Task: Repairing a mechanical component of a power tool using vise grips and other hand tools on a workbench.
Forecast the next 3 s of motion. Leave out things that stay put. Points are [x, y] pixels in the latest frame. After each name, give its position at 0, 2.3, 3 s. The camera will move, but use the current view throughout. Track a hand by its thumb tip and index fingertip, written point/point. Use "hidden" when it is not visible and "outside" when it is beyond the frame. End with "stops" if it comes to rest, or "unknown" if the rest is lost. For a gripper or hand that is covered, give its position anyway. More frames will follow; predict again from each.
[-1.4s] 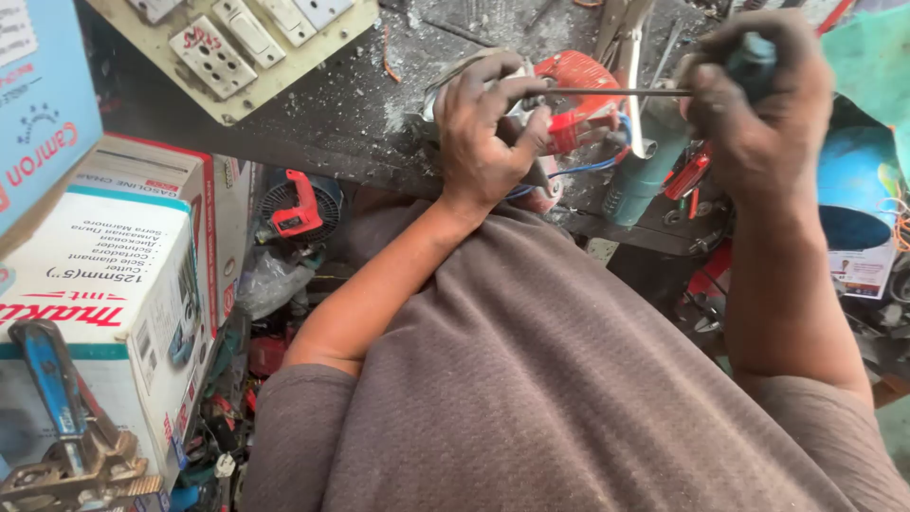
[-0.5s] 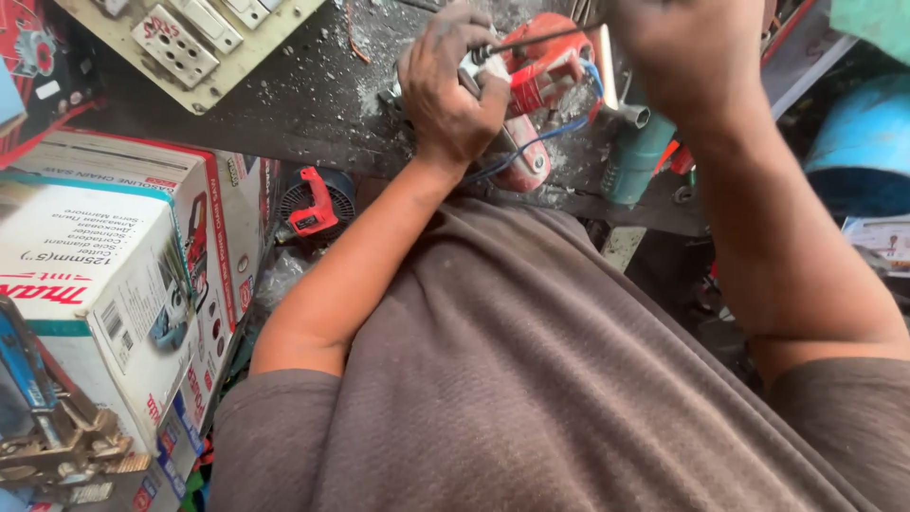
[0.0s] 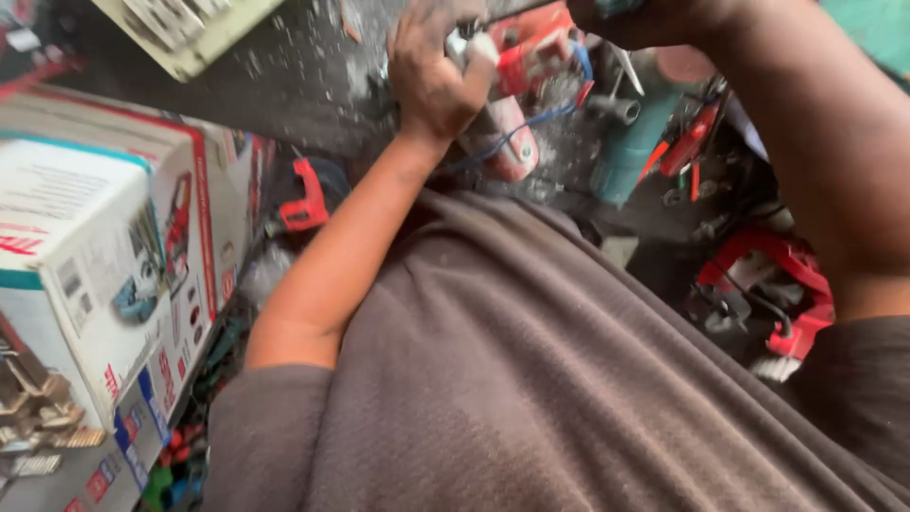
red and silver power tool assembly: [505, 71] [473, 97] [425, 70]
left hand: [478, 54]/[474, 31] [507, 17]/[483, 18] [461, 55]/outside

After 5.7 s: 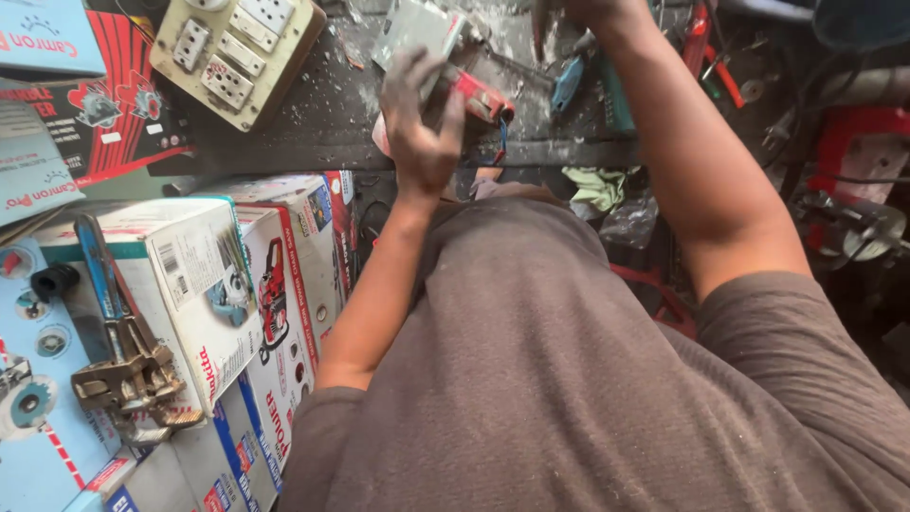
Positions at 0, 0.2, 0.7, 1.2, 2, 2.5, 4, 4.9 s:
red and silver power tool assembly: [434, 74] [427, 93] [405, 100] [356, 101] [363, 114] [379, 136] hidden hidden
metal vise grips: [543, 20] [589, 76] [577, 124] [527, 158] [436, 161] [430, 201] [438, 217] [466, 224]
left hand: [457, 97]/[435, 64] [468, 139]/[448, 121] [490, 131]/[466, 139] [289, 79]/[306, 94] [321, 122]/[317, 106] [366, 162]/[341, 147] [416, 154]/[429, 167] [447, 164]/[453, 164]
right hand: [561, 13]/[570, 4] [572, 75]/[554, 48] [569, 140]/[559, 99] [534, 202]/[538, 118] [464, 197]/[439, 98] [464, 224]/[432, 146] [461, 214]/[453, 216] [478, 219]/[463, 212]

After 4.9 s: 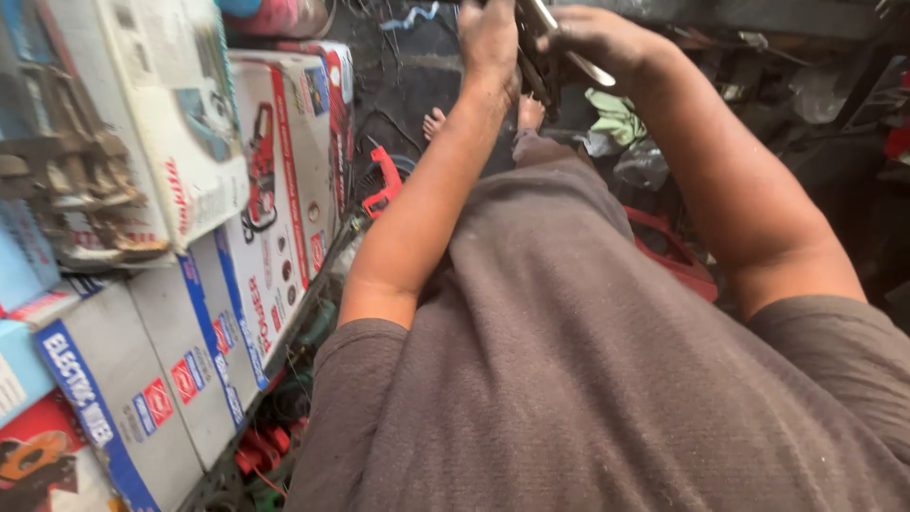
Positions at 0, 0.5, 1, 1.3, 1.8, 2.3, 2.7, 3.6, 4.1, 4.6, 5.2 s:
metal vise grips: [537, 31] [536, 42] [537, 37] [534, 34] [530, 35] [529, 34] [528, 33] [518, 25] [520, 29] [512, 31] [510, 36]
right hand: [545, 44]/[524, 41] [550, 50]/[521, 46] [537, 52]/[521, 54] [535, 49]/[521, 53] [538, 55]/[523, 54] [529, 53]/[514, 56] [533, 54]/[517, 58] [511, 59]/[502, 62] [532, 81]/[520, 66] [550, 119]/[552, 118] [554, 114]/[546, 117]

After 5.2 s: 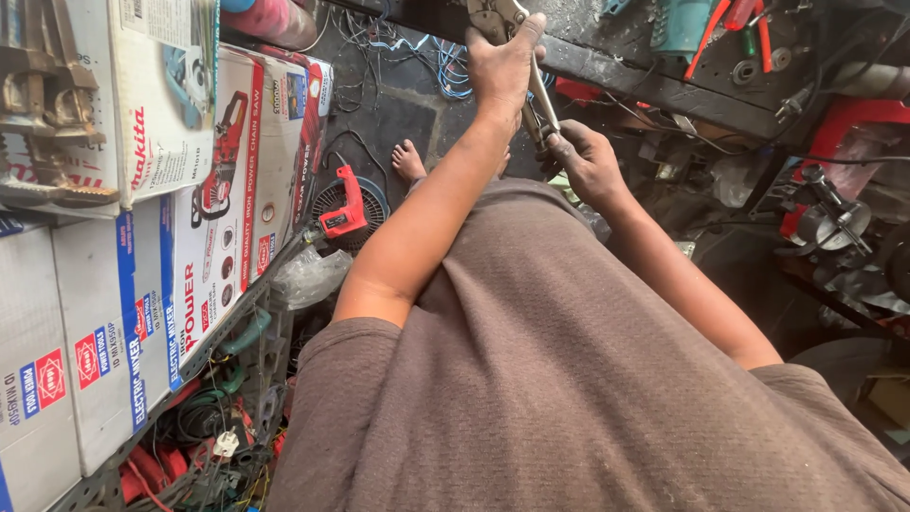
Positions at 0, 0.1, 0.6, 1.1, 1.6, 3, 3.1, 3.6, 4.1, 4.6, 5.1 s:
left hand: [541, 17]/[509, 21] [540, 18]/[509, 21] [533, 27]/[492, 29] [520, 24]/[502, 20] [527, 17]/[500, 20] [520, 12]/[500, 30] [521, 12]/[499, 29] [546, 27]/[491, 17] [557, 48]/[500, 50] [549, 47]/[500, 50] [548, 39]/[490, 41]
right hand: [551, 138]/[542, 140] [548, 138]/[540, 136] [591, 112]/[588, 86] [561, 96]/[522, 109] [545, 80]/[508, 98] [539, 81]/[527, 94] [540, 81]/[527, 93] [539, 78]/[519, 90] [540, 85]/[525, 74] [532, 78]/[523, 76] [532, 85]/[538, 74]

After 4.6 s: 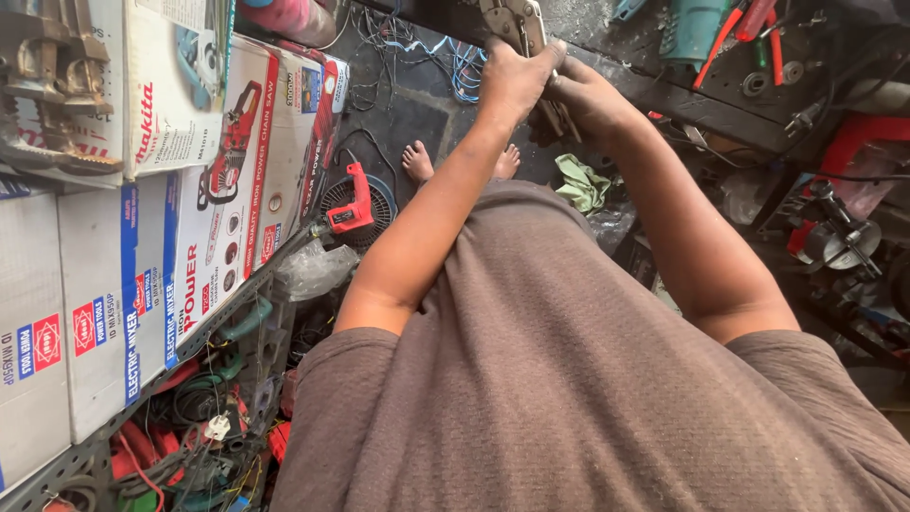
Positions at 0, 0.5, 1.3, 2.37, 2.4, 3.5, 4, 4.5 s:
metal vise grips: [535, 54] [526, 52] [525, 60] stops
left hand: [560, 42]/[510, 45] [558, 35]/[500, 36] [548, 49]/[518, 42] [538, 33]/[514, 35] [536, 34]/[513, 34] [543, 33]/[513, 28] [539, 36]/[515, 34] [544, 31]/[523, 29]
right hand: [541, 74]/[532, 71] [540, 81]/[546, 69] [539, 90]/[515, 101] [534, 70]/[514, 93] [534, 69]/[515, 94] [527, 68]/[512, 94] [527, 70]/[510, 97] [590, 94]/[555, 98]

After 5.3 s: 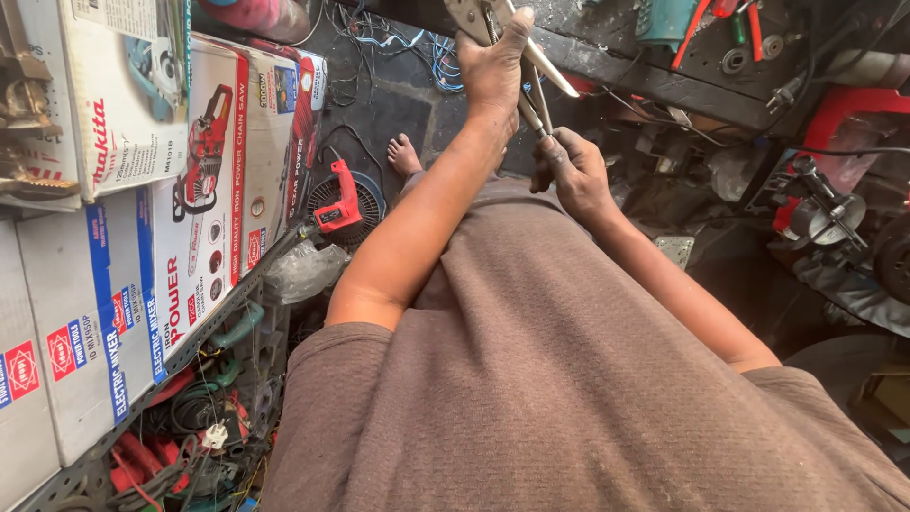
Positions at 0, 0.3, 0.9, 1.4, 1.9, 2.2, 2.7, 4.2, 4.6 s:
metal vise grips: [515, 57] [516, 56] [519, 52] [517, 58] [507, 58] [502, 72] [513, 54] [524, 47] [521, 48]
left hand: [526, 13]/[498, 15] [528, 13]/[498, 15] [523, 7]/[502, 17] [524, 24]/[507, 30] [510, 18]/[508, 32] [500, 26]/[505, 37] [492, 4]/outside [504, 15]/[509, 4] [500, 14]/[504, 7]
right hand: [546, 139]/[539, 157] [552, 131]/[541, 156] [548, 135]/[540, 157] [531, 154]/[529, 163] [571, 103]/[545, 52] [537, 109]/[504, 57] [505, 120]/[554, 28] [566, 33]/[506, 71] [561, 32]/[508, 73]

